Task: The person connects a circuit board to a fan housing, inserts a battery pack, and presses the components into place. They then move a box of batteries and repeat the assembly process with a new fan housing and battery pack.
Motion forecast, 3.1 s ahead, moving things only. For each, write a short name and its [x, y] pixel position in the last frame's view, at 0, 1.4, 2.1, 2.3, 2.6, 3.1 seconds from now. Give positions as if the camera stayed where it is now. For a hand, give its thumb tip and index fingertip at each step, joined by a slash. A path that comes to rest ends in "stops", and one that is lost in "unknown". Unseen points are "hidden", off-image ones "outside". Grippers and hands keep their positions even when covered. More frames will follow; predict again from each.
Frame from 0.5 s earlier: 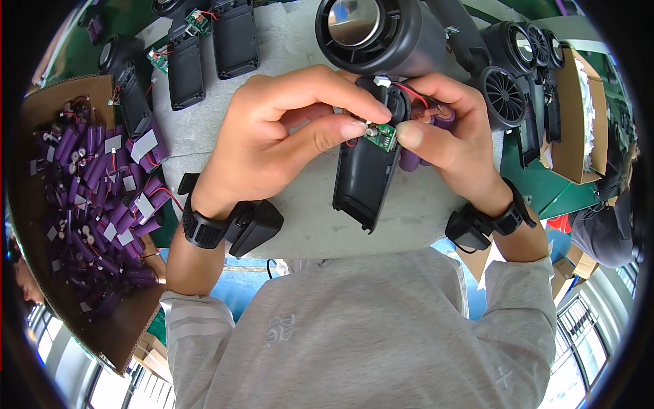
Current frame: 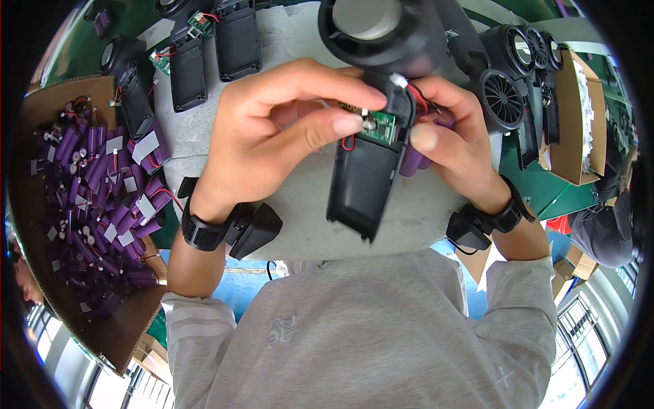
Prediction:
black handheld fan housing: [380, 84] [376, 75] [369, 74] [371, 72] [377, 77] [344, 62]
small green circuit board: [374, 124] [382, 123] [375, 117] [373, 108] [375, 108] [362, 87]
purple battery pack with red wires: [425, 138] [422, 134] [419, 134] [422, 131] [425, 128] [444, 128]
left hand: [355, 129]/[368, 104] [359, 123]/[376, 98] [359, 128]/[379, 99] [359, 129]/[379, 95] [363, 126]/[385, 92] [343, 98]/[358, 77]
right hand: [398, 134]/[379, 105] [394, 134]/[382, 93] [392, 137]/[377, 91] [380, 129]/[372, 87] [387, 119]/[376, 79] [398, 111]/[386, 80]

